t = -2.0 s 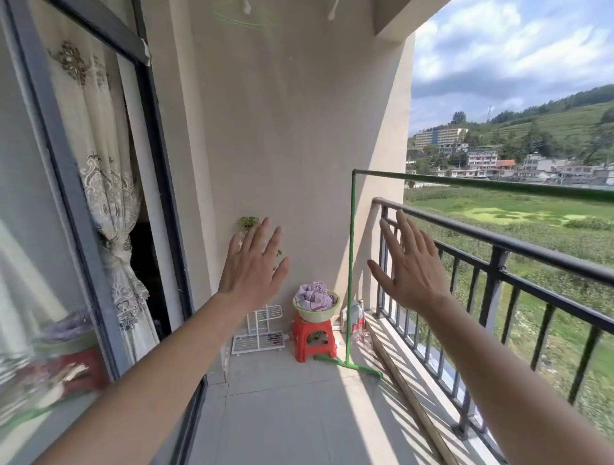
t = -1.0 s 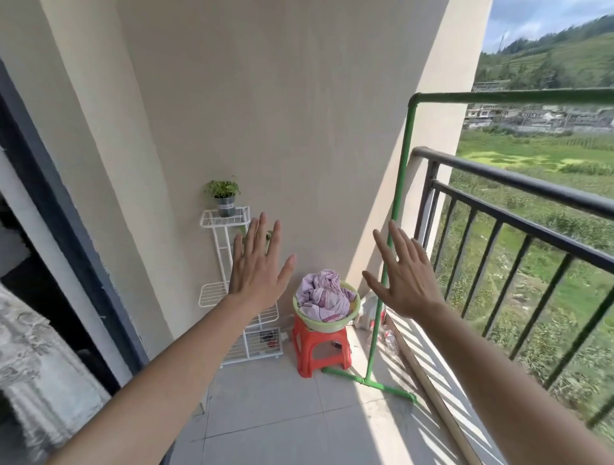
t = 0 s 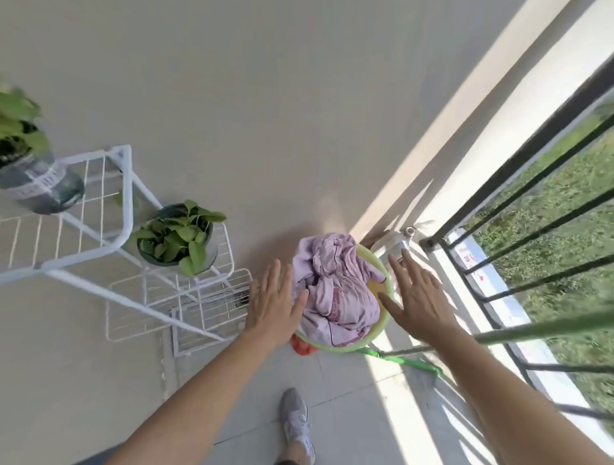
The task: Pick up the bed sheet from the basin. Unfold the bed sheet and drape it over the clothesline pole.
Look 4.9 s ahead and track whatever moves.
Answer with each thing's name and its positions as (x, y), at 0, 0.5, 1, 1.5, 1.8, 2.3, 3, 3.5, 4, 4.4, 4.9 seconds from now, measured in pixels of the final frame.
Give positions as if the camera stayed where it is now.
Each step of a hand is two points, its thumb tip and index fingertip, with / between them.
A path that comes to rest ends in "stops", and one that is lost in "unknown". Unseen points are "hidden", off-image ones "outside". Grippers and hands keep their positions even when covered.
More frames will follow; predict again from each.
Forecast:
pink patterned bed sheet: (336, 290) (331, 281) (340, 272) (359, 255) (365, 233) (402, 160) (441, 172) (440, 197) outside hidden hidden
left hand: (308, 287)/(287, 259) (327, 304)/(315, 296) (326, 266)/(319, 255) (348, 205)/(342, 217) (360, 127)/(353, 156) outside/(385, 44) outside outside unknown
right hand: (378, 290)/(391, 254) (339, 311)/(355, 285) (346, 270)/(352, 263) (375, 237)/(381, 256) (421, 155)/(426, 153) outside outside outside unknown

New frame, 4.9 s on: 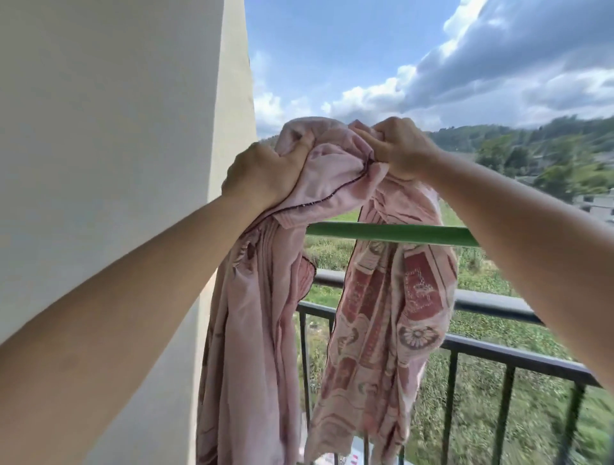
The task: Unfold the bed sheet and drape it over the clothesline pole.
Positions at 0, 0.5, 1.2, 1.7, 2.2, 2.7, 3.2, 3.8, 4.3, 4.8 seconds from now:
pink patterned bed sheet: (269, 297) (357, 365) (350, 379) (365, 396) (387, 421) (377, 420) (340, 378) (315, 329) (323, 358) (397, 373)
left hand: (312, 131)/(288, 173) (329, 181)/(320, 221) (334, 218)/(325, 254) (400, 223)/(389, 196) (419, 203)/(402, 242) (426, 223)/(428, 240) (311, 176)/(312, 191) (251, 235)/(247, 231) (327, 208)/(330, 208) (314, 210)/(311, 236)
right hand: (350, 132)/(384, 155) (397, 192)/(411, 202) (530, 222)/(549, 255) (489, 277)/(476, 310) (535, 289)/(531, 254) (523, 312)/(506, 291) (382, 203)/(389, 211) (322, 184)/(329, 184) (349, 255)/(360, 267) outside/(613, 275)

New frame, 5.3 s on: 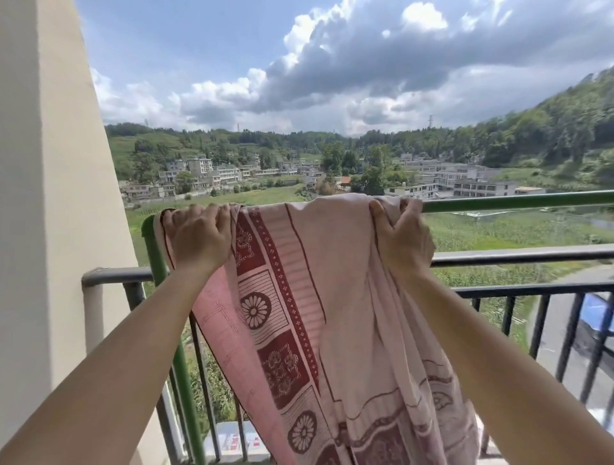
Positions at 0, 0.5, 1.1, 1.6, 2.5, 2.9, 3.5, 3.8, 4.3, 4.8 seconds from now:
pink patterned bed sheet: (321, 321) (371, 323) (359, 321) (300, 312) (312, 335) (323, 355) (312, 333) (326, 328) (359, 336) (406, 333)
left hand: (225, 208)/(215, 211) (222, 209)/(210, 209) (179, 215)/(158, 216) (94, 197)/(112, 214) (109, 209)/(116, 215) (149, 225)/(149, 237) (111, 222)/(125, 236) (182, 203)/(167, 192) (218, 213)/(211, 223) (461, 196)/(437, 184)
right hand: (375, 200)/(396, 206) (504, 199)/(543, 198) (274, 213)/(282, 193) (229, 206)/(257, 220) (286, 219)/(292, 216) (280, 292)/(290, 285) (269, 224)/(287, 206) (274, 210)/(293, 205) (415, 225)/(435, 195) (523, 207)/(515, 232)

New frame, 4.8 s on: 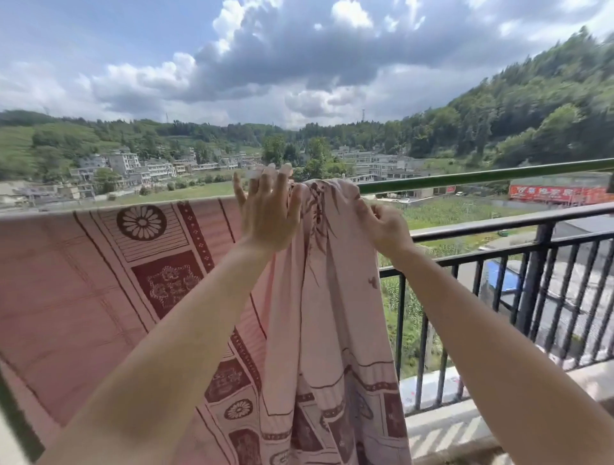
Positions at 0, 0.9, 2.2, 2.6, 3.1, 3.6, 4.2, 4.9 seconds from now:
pink patterned bed sheet: (259, 326) (338, 293) (449, 293) (436, 268) (440, 251) (476, 251) (455, 256) (465, 257)
left hand: (299, 186)/(285, 174) (395, 176)/(373, 189) (457, 184)/(432, 175) (488, 198)/(469, 171) (461, 191)/(449, 180) (459, 166)/(451, 178) (419, 170)/(411, 159) (445, 176)/(454, 169)
right hand: (358, 194)/(361, 217) (442, 179)/(444, 186) (514, 259)/(492, 241) (516, 217)/(516, 194) (493, 171)/(481, 165) (466, 170)/(453, 169) (457, 170)/(447, 175) (441, 174)/(433, 182)

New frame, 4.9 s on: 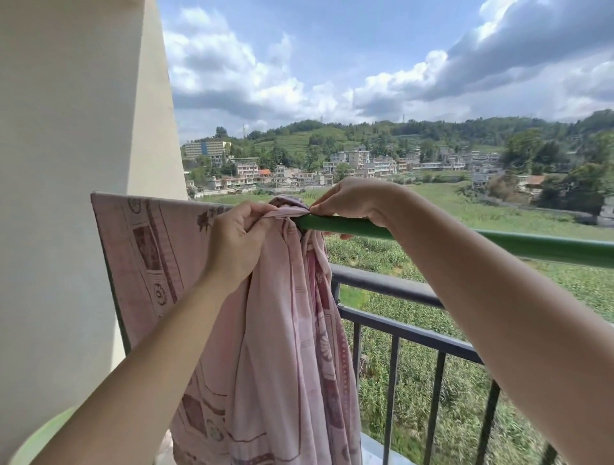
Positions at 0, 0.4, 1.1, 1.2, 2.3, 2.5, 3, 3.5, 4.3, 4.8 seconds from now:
pink patterned bed sheet: (245, 326) (249, 317) (253, 311) (258, 314) (396, 420) (421, 430) outside outside outside hidden
left hand: (274, 216)/(280, 209) (275, 202)/(281, 195) (262, 176)/(270, 177) (273, 174)/(282, 180) (568, 200)/(541, 234) (558, 229)/(528, 248) outside unknown
right hand: (312, 214)/(312, 222) (339, 175)/(333, 189) (316, 198)/(321, 202) (336, 173)/(338, 181) outside outside unknown

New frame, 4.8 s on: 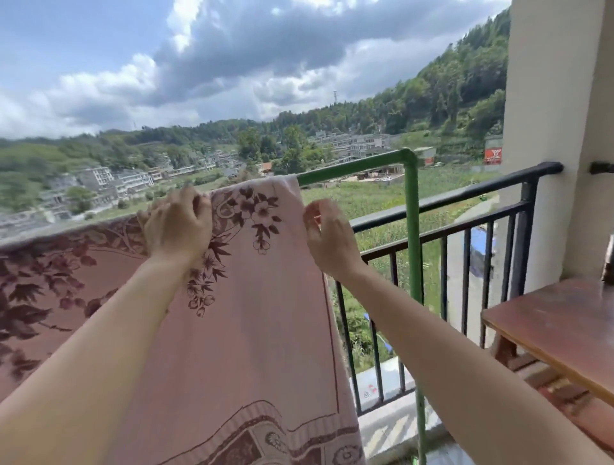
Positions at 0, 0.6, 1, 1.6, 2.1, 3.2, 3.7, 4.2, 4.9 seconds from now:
pink patterned bed sheet: (201, 331) (285, 300) (327, 265) (297, 287) (298, 278) (258, 296) (260, 305) (330, 280) (331, 266)
left hand: (203, 193)/(197, 203) (333, 182)/(326, 181) (381, 85)/(384, 79) (362, 167)/(331, 173) (314, 142)/(326, 139) (284, 165)/(275, 177) (255, 167)/(248, 167) (391, 140)/(384, 143) (365, 144)/(348, 170)
right hand: (310, 215)/(309, 215) (359, 206)/(349, 201) (440, 113)/(430, 125) (347, 217)/(341, 209) (370, 191)/(365, 197) (347, 144)/(350, 148) (382, 141)/(386, 152) (407, 178)/(398, 190) (459, 112)/(451, 125)

